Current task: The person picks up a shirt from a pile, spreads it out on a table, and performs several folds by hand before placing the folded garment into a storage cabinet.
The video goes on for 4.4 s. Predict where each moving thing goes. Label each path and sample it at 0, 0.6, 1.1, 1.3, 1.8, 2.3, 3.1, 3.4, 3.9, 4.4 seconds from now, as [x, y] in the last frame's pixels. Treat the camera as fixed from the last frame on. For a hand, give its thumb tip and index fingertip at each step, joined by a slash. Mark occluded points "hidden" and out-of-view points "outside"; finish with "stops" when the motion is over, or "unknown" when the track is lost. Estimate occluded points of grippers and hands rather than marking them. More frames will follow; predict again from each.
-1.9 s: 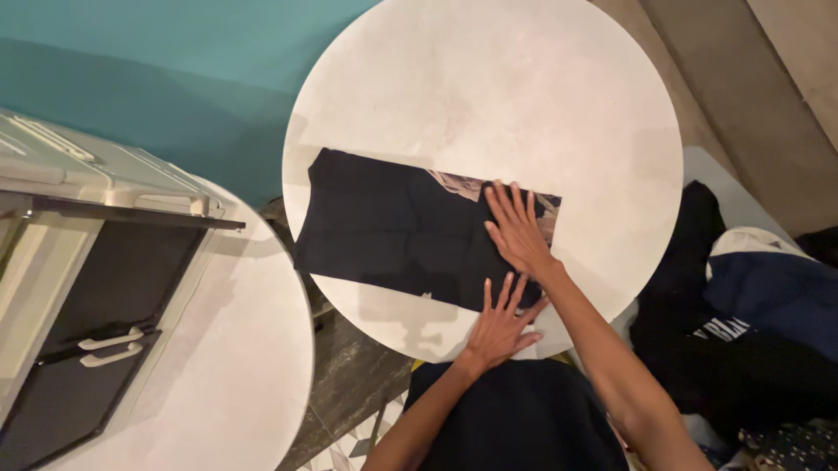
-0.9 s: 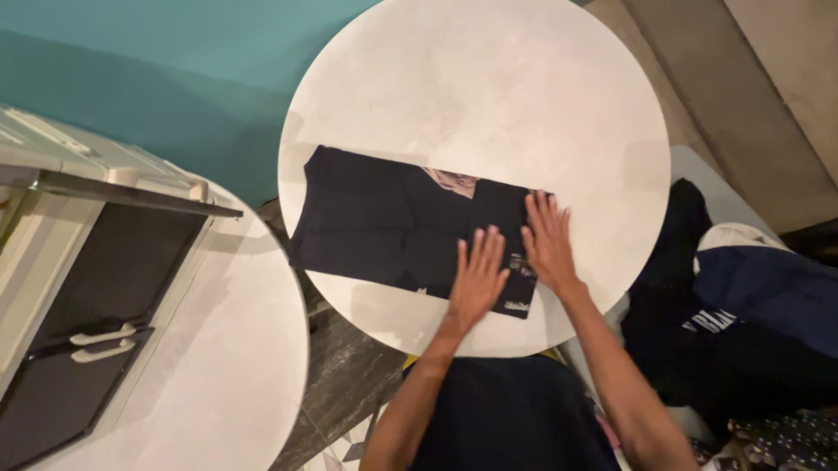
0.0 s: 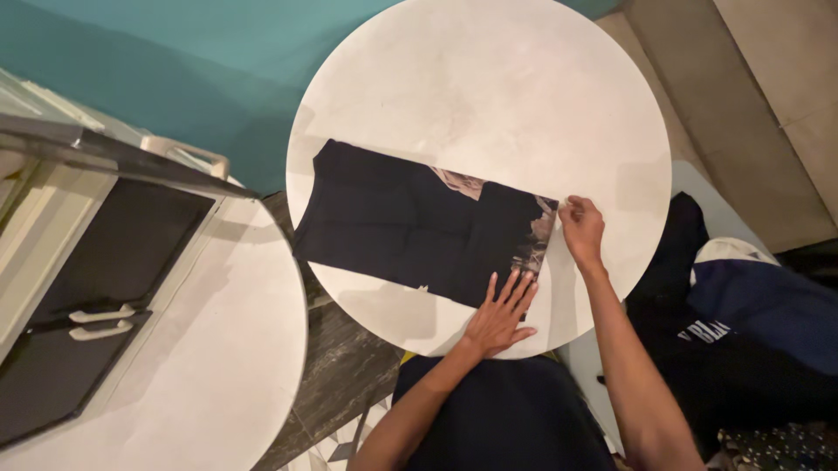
black T-shirt with graphic print: [426, 230] [430, 233] [454, 240] [429, 237] [423, 242] [417, 239] [415, 234] [415, 234] [415, 234] [436, 224]
left hand: [537, 333]/[535, 285] [535, 315]/[540, 306] [546, 327]/[539, 305] [489, 309]/[481, 298] [421, 291]/[423, 291] [428, 295]/[407, 281] [473, 278]/[445, 243] [493, 294]/[479, 257] [499, 305]/[499, 268] [447, 323]/[473, 295]
right hand: [563, 208]/[570, 200] [565, 210]/[570, 204] [578, 203]/[573, 188] [521, 191]/[524, 180] [464, 196]/[452, 175] [473, 192]/[467, 176] [444, 217]/[436, 183] [477, 208]/[475, 175] [486, 210]/[493, 177] [525, 243]/[531, 236]

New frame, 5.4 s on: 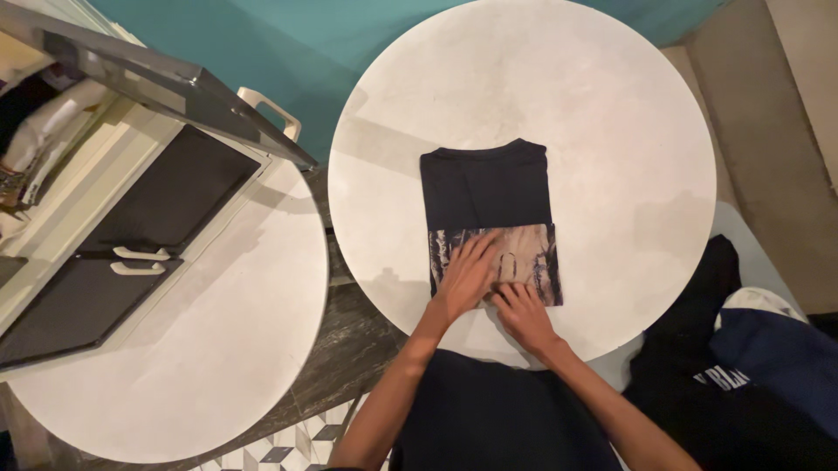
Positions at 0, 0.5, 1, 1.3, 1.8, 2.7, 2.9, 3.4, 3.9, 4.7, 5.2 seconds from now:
left hand: [491, 269]/[495, 243] [489, 232]/[492, 248] [424, 206]/[444, 207] [436, 208]/[437, 209] [435, 195]/[432, 205] [479, 210]/[456, 177] [477, 210]/[451, 176] [451, 205]/[428, 178] [446, 211]/[434, 212] [560, 268]/[552, 240] [465, 226]/[449, 198]
right hand: [503, 312]/[494, 294] [512, 271]/[502, 249] [501, 181]/[492, 163] [543, 179]/[553, 163] [547, 182]/[557, 183] [513, 205]/[531, 174] [511, 207]/[544, 173] [526, 207]/[550, 173] [494, 231]/[500, 206] [588, 226]/[546, 227] [526, 242]/[544, 211]

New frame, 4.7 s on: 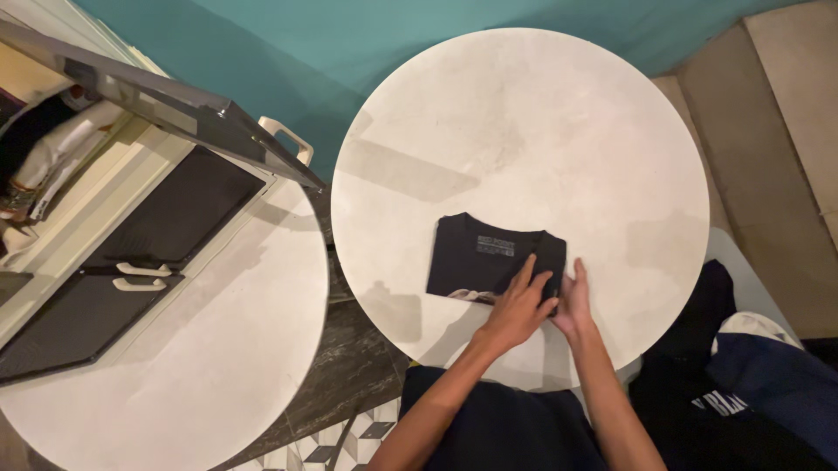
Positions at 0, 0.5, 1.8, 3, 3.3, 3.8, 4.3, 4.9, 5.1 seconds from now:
black T-shirt with graphic print: [495, 260] [494, 264] [477, 262] [46, 185] outside outside outside outside outside
left hand: [554, 299]/[546, 271] [462, 257]/[446, 230] [430, 260]/[411, 251] outside outside outside outside outside outside
right hand: [580, 258]/[539, 258] [521, 273]/[537, 244] [514, 248]/[523, 250] [125, 99]/[98, 100] outside outside outside outside outside

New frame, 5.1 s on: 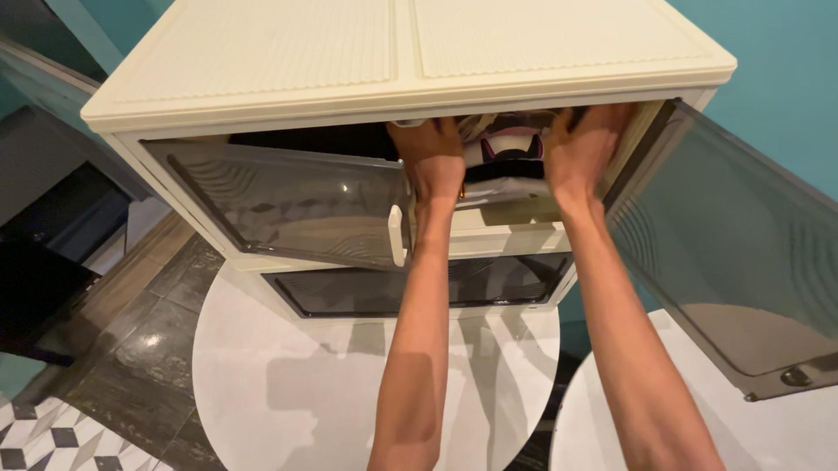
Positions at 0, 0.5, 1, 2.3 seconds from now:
black T-shirt with graphic print: [504, 122] [503, 116] [510, 108] [541, 158]
left hand: [440, 106]/[424, 93] [492, 117]/[489, 97] [494, 92]/[479, 68] [533, 179]/[513, 130]
right hand: [569, 110]/[608, 79] [521, 94]/[523, 81] [523, 74]/[521, 63] [549, 178]/[575, 125]

